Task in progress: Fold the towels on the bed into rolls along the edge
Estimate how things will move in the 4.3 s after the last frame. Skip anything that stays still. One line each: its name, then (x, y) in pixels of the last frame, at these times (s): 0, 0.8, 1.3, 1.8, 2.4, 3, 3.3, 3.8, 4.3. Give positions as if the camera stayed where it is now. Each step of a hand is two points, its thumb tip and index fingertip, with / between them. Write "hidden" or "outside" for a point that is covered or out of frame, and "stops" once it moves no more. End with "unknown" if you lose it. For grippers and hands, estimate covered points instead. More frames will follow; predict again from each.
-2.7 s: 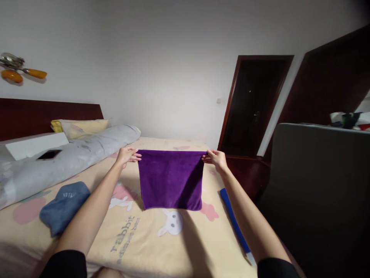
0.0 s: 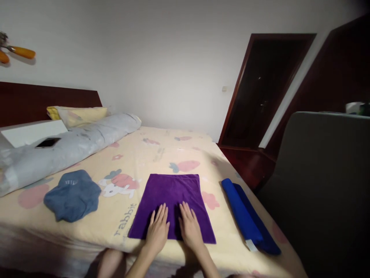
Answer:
left hand: (164, 224)/(167, 209) (171, 208)/(174, 197) (161, 194)/(161, 186) (163, 186)/(163, 180) (160, 182)/(159, 176) (158, 181)/(155, 175) (161, 187)/(160, 179) (161, 225)/(163, 210) (136, 238)/(144, 227)
right hand: (181, 220)/(179, 206) (174, 210)/(170, 199) (185, 194)/(186, 187) (186, 187)/(188, 181) (188, 184)/(190, 177) (194, 184)/(196, 178) (191, 186)/(194, 178) (186, 221)/(187, 207) (206, 241)/(200, 229)

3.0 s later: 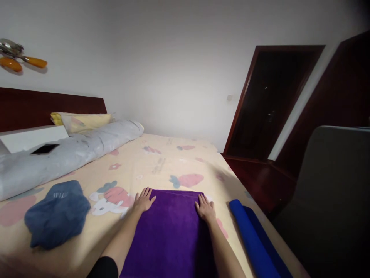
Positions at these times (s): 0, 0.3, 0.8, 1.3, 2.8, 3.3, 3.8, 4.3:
left hand: (156, 196)/(153, 189) (159, 205)/(158, 194) (156, 258)/(159, 236) (123, 275)/(135, 259) (120, 259)/(122, 254) (124, 253)/(133, 241) (146, 270)/(152, 247) outside/(172, 257)
right hand: (196, 202)/(199, 195) (193, 205)/(196, 196) (186, 254)/(187, 234) outside/(204, 266) (218, 268)/(216, 274) (217, 265)/(212, 256) outside/(189, 257) outside/(173, 257)

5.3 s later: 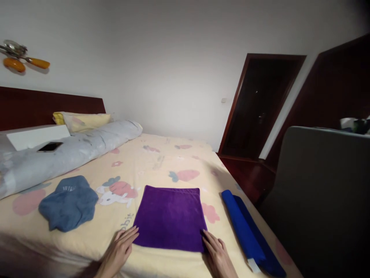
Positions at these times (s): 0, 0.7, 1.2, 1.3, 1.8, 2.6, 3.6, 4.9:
left hand: (127, 242)/(141, 232) (127, 240)/(136, 235) (131, 228)/(136, 220) (129, 226)/(135, 218) (165, 245)/(172, 228) (129, 237)/(141, 229) (157, 233)/(165, 215) (132, 223)/(138, 215)
right hand: (210, 251)/(199, 236) (208, 245)/(204, 239) (206, 231)/(204, 231) (207, 232)/(205, 228) (176, 244)/(173, 226) (206, 240)/(199, 229) (179, 231)/(175, 214) (204, 223)/(200, 218)

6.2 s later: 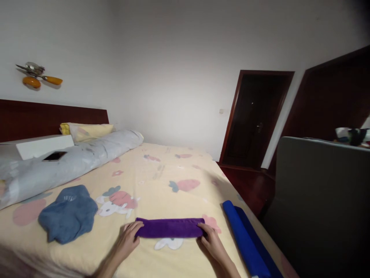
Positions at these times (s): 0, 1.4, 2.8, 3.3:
purple towel: (170, 228) (169, 214) (188, 203) (235, 212)
left hand: (133, 237)/(144, 226) (159, 221)/(163, 208) (151, 241)/(156, 225) (147, 255)/(152, 242)
right hand: (203, 237)/(197, 225) (178, 222)/(176, 208) (209, 184)/(204, 181) (244, 184)/(237, 178)

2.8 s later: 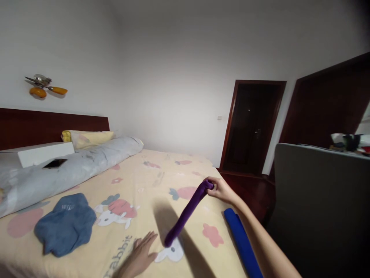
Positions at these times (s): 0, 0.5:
purple towel: (188, 212) (236, 220)
left hand: (150, 253)/(156, 235) (146, 269)/(151, 254)
right hand: (209, 192)/(204, 188) (243, 191)/(236, 185)

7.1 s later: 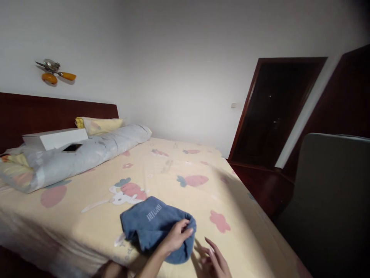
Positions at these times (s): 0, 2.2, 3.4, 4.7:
grey-blue towel: (157, 227) (176, 234) (185, 235) (184, 223)
left hand: (188, 228)/(192, 226) (145, 203)/(146, 204) (140, 191)/(141, 191) (144, 188)/(140, 183)
right hand: (208, 250)/(208, 240) (219, 227)/(217, 231) (244, 226)/(241, 227) (230, 210)/(236, 201)

